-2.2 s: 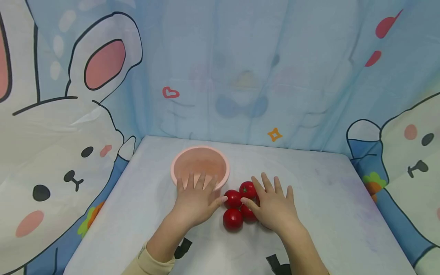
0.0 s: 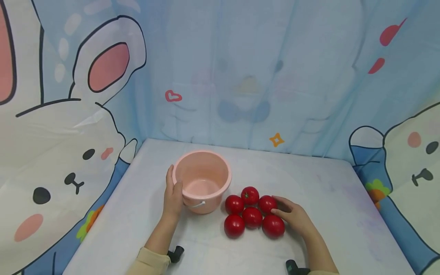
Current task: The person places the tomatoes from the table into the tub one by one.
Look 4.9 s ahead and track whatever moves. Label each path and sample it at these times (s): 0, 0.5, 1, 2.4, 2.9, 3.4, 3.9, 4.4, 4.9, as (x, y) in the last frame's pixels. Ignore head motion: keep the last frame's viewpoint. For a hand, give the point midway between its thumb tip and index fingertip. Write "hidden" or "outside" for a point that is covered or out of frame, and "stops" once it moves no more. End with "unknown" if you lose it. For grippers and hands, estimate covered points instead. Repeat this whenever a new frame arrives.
red tomato: (267, 205) (271, 203) (274, 190) (228, 154) (198, 162) (185, 173) (187, 182) (197, 189) (197, 189)
right hand: (281, 201) (285, 198) (289, 187) (246, 149) (218, 155) (204, 168) (203, 179) (204, 179) (205, 167)

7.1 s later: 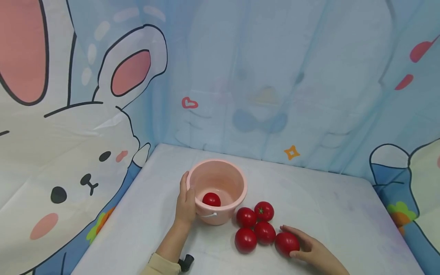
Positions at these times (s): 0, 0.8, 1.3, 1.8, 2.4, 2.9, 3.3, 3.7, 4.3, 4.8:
red tomato: (287, 244) (287, 244) (288, 241) (290, 229) (292, 206) (285, 196) (273, 187) (252, 174) (225, 167) (215, 169)
right hand: (294, 235) (294, 237) (296, 232) (298, 221) (300, 202) (294, 192) (282, 182) (262, 170) (235, 163) (225, 166)

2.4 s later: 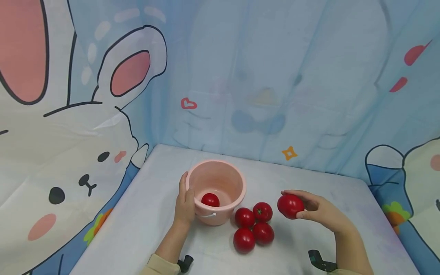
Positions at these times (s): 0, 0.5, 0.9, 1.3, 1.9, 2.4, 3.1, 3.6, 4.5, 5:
red tomato: (291, 205) (284, 196) (272, 187) (252, 175) (225, 167) (215, 170) (205, 183) (204, 191) (206, 204) (206, 204)
right hand: (298, 202) (293, 192) (281, 182) (261, 170) (234, 163) (224, 166) (214, 181) (212, 188) (210, 185) (215, 175)

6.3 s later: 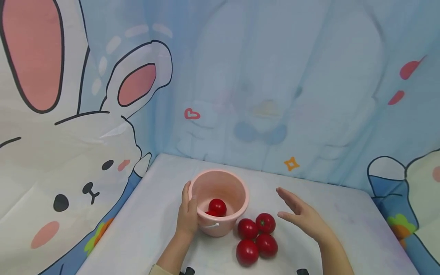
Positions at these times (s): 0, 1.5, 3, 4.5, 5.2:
red tomato with green stem: (265, 223) (265, 223) (268, 216) (257, 180) (233, 179)
right hand: (286, 197) (276, 219) (280, 211) (271, 177) (245, 173)

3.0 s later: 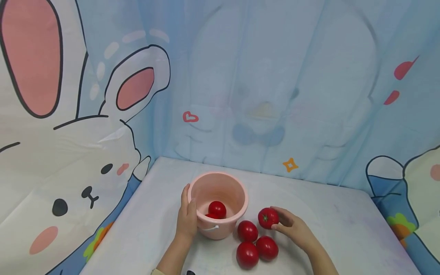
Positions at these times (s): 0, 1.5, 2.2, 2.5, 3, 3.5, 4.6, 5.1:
red tomato with green stem: (268, 218) (256, 181) (232, 180) (222, 179) (210, 183) (205, 190) (205, 204) (204, 205)
right hand: (280, 212) (270, 178) (244, 174) (234, 174) (222, 178) (217, 186) (214, 199) (214, 191)

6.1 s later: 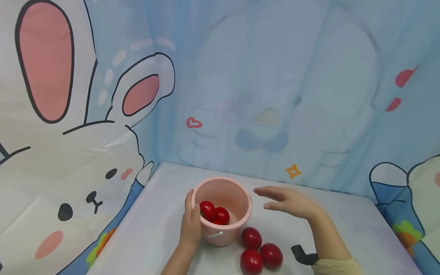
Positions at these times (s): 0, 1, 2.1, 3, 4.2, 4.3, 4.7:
red tomato: (271, 255) (271, 255) (272, 255) hidden (276, 211) (275, 210) (272, 207)
right hand: (270, 196) (282, 236) (280, 249) unknown

